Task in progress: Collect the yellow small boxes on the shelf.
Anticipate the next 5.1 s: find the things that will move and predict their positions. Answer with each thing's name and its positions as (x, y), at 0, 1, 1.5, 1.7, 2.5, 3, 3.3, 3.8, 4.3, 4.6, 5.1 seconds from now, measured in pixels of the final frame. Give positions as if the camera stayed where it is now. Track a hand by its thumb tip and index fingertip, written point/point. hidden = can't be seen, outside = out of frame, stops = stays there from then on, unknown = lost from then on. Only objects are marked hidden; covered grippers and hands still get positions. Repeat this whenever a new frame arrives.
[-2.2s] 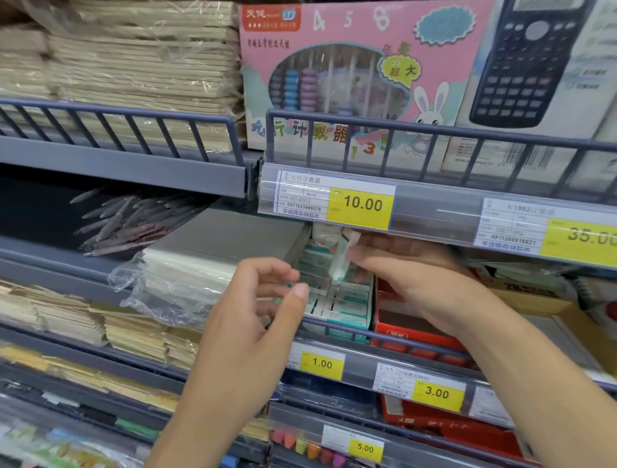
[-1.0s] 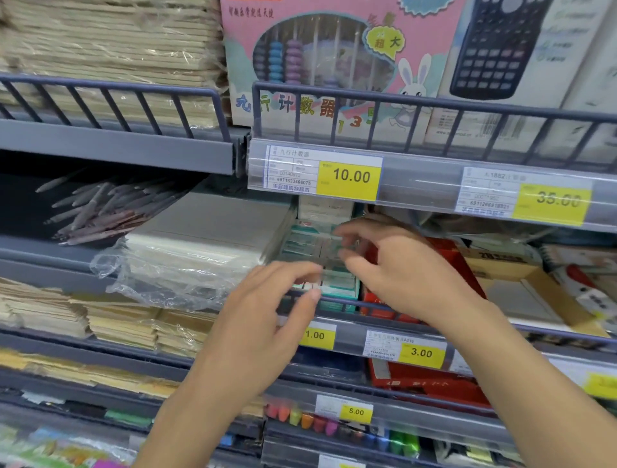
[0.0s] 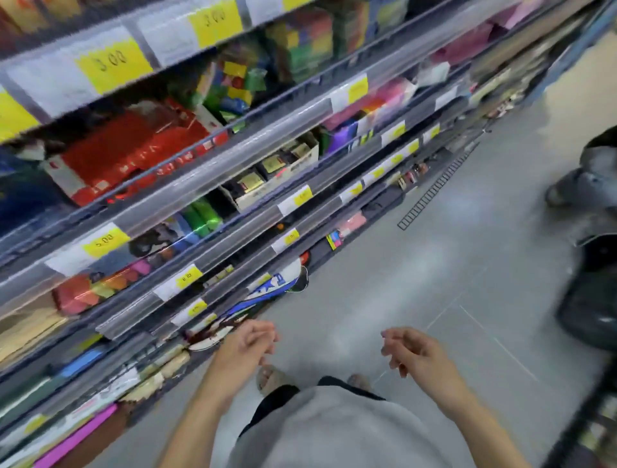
left hand: (269, 336)/(274, 331) (397, 234)/(400, 233) (451, 171)/(456, 169) (467, 154)/(470, 154) outside outside outside outside outside outside outside
right hand: (389, 343)/(382, 339) (513, 268)/(507, 261) (560, 217)/(554, 211) (573, 170)/(569, 167) outside outside outside outside outside outside outside

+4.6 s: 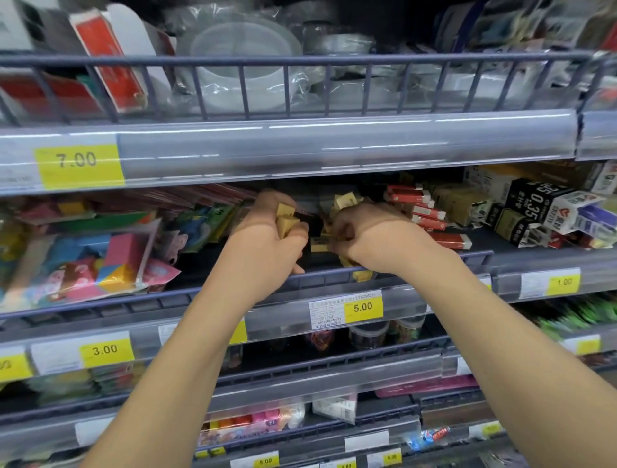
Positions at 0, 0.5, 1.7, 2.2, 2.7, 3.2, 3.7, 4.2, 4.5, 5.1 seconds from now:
bunch of small yellow boxes: (286, 219) (275, 212) (260, 212) (269, 225) (275, 227) (279, 228) (280, 228) (272, 219) stops
small yellow eraser box: hidden hidden hidden hidden hidden hidden (334, 213) (303, 207) (301, 216) (298, 217)
left hand: (300, 222)/(297, 211) (315, 194)/(292, 201) (303, 202)/(291, 208) (299, 235)/(287, 211) (304, 237)/(293, 215) (306, 243)/(298, 217) (306, 243)/(298, 216) (307, 231)/(286, 200) (310, 242)/(288, 204) (305, 241)/(290, 207)
right hand: (328, 243)/(332, 238) (320, 236)/(310, 219) (296, 234)/(292, 214) (331, 262)/(333, 251) (324, 235)/(313, 225) (303, 214)/(300, 207) (329, 224)/(327, 199) (304, 225)/(307, 211) (308, 232)/(309, 222) (338, 228)/(323, 207)

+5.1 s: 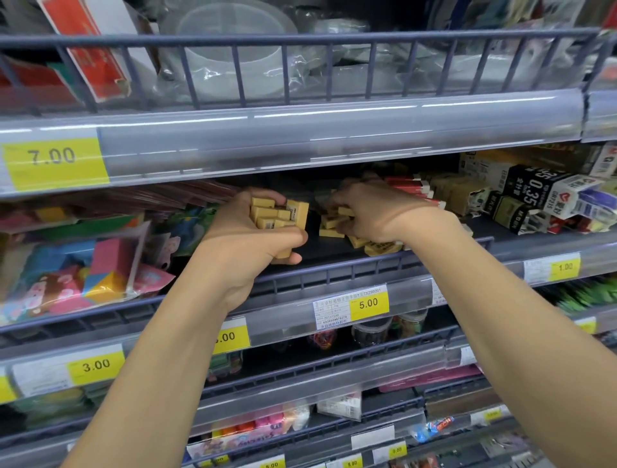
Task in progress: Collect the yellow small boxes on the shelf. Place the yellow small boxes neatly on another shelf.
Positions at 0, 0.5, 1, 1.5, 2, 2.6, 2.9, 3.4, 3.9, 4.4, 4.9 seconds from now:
bunch of small yellow boxes: (275, 217) (268, 214) (275, 214) (273, 214) (270, 211) (265, 211) (274, 271) outside outside outside hidden
small yellow eraser box: (297, 213) (289, 207) (296, 206) (291, 205) (289, 204) (283, 200) (295, 255) outside outside outside hidden
small yellow eraser box: (344, 211) (318, 204) (306, 216) (304, 221) (303, 219) (299, 214) (314, 272) outside outside outside hidden
small yellow eraser box: hidden hidden hidden hidden hidden (330, 199) (377, 262) outside outside outside outside
left hand: (305, 237)/(288, 202) (302, 229)/(280, 199) (308, 233)/(290, 199) (304, 227)/(284, 196) (300, 226)/(282, 195) (296, 222)/(273, 193) (314, 288)/(289, 241) outside/(309, 465) outside outside unknown
right hand: (337, 223)/(320, 202) (317, 207)/(313, 192) (306, 218)/(305, 204) (328, 211)/(318, 200) (328, 232)/(311, 217) (328, 208)/(324, 184) (363, 273)/(357, 243) outside outside outside outside

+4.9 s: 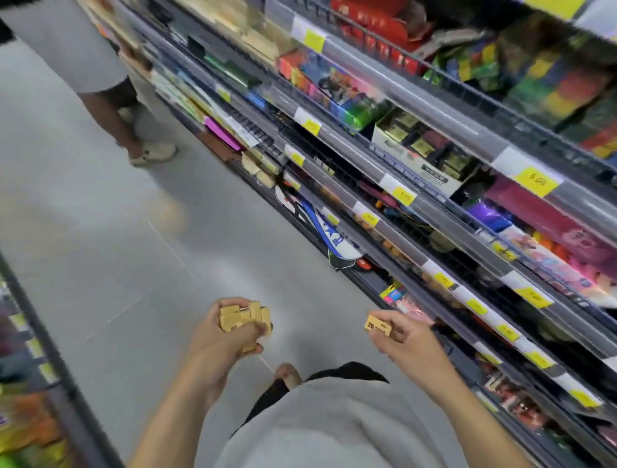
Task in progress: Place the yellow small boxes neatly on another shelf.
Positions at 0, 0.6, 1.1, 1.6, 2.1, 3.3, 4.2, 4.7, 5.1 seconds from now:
bunch of small yellow boxes: (244, 319) (180, 212) (170, 95) outside outside outside outside outside outside
small yellow eraser box: (255, 311) (190, 206) (179, 92) outside outside outside outside outside outside
small yellow eraser box: (266, 319) (200, 211) (188, 99) outside outside outside outside outside outside
small yellow eraser box: (378, 325) (298, 204) (258, 100) outside outside hidden hidden outside outside
left hand: (264, 333)/(253, 306) (197, 213)/(188, 205) (182, 102)/(178, 91) outside outside outside outside outside outside
right hand: (369, 334)/(367, 321) (292, 212)/(288, 201) (254, 110)/(251, 94) outside outside outside outside outside outside

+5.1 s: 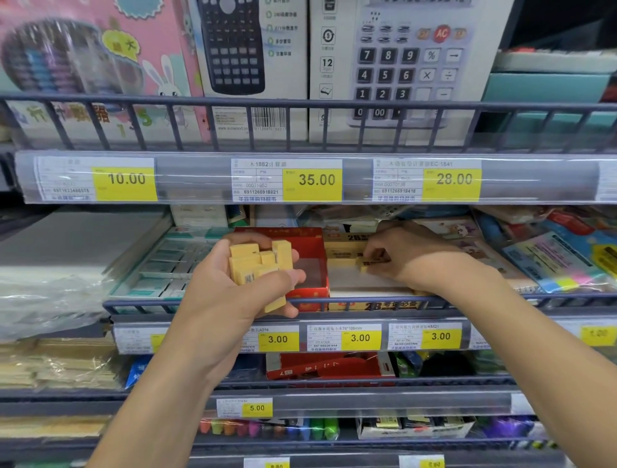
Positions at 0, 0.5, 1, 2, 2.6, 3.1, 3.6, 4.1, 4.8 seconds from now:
bunch of small yellow boxes: (259, 267) (278, 271) (280, 289) (265, 268) (254, 265) (256, 265) (265, 269) (275, 284) (269, 276)
small yellow eraser box: (282, 255) (302, 261) (332, 286) (371, 238) (345, 267) (342, 262) hidden hidden hidden
small yellow eraser box: hidden hidden hidden (279, 258) (268, 255) (269, 256) (281, 260) (317, 281) (324, 267)
left hand: (300, 282)/(276, 246) (320, 289)/(294, 251) (319, 305)/(307, 273) (310, 279)/(284, 251) (296, 274)/(271, 247) (296, 273)/(271, 247) (306, 280)/(290, 256) (317, 305)/(313, 272) (308, 288)/(297, 257)
right hand: (364, 266)/(363, 259) (364, 262)/(359, 249) (340, 289)/(332, 272) (370, 232)/(365, 221) (343, 280)/(327, 263) (339, 271)/(333, 255) (333, 262)/(324, 243) (316, 292)/(318, 273) (340, 269)/(329, 246)

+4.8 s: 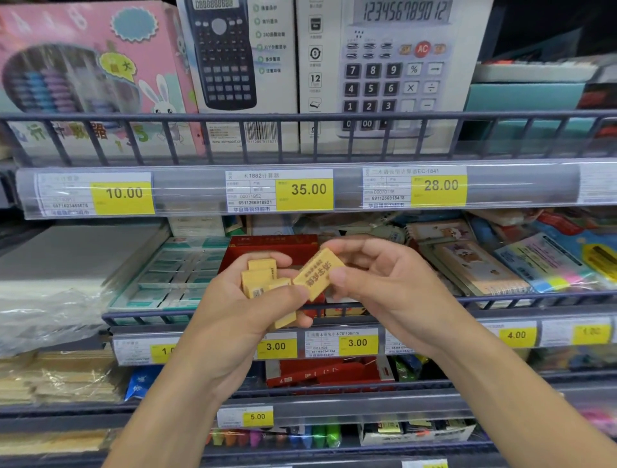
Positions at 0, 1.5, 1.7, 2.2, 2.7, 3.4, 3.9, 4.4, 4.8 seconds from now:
bunch of small yellow boxes: (265, 284) (260, 274) (267, 275) (254, 277) (259, 277) (258, 269) (271, 272) (272, 280) (270, 284)
small yellow eraser box: (319, 273) (339, 280) hidden hidden hidden (340, 282) (340, 282) hidden hidden
small yellow eraser box: hidden hidden (284, 276) (310, 284) (318, 287) (370, 275) (370, 279) hidden hidden
small yellow eraser box: hidden hidden hidden hidden hidden hidden (293, 280) (301, 290) (306, 306)
left hand: (303, 294)/(292, 265) (308, 280)/(279, 261) (319, 277)/(285, 264) (290, 258)/(288, 265) (307, 279)/(287, 260) (287, 279)/(269, 264) (300, 269)/(293, 259) (308, 272)/(309, 262) (307, 285)/(311, 279)
right hand: (334, 275)/(324, 253) (336, 293)/(335, 275) (318, 281)/(303, 257) (313, 296)/(318, 280) (322, 302)/(318, 282) (369, 279)/(361, 265) (366, 283)/(361, 273) (316, 293)/(298, 261) (311, 312)/(315, 285)

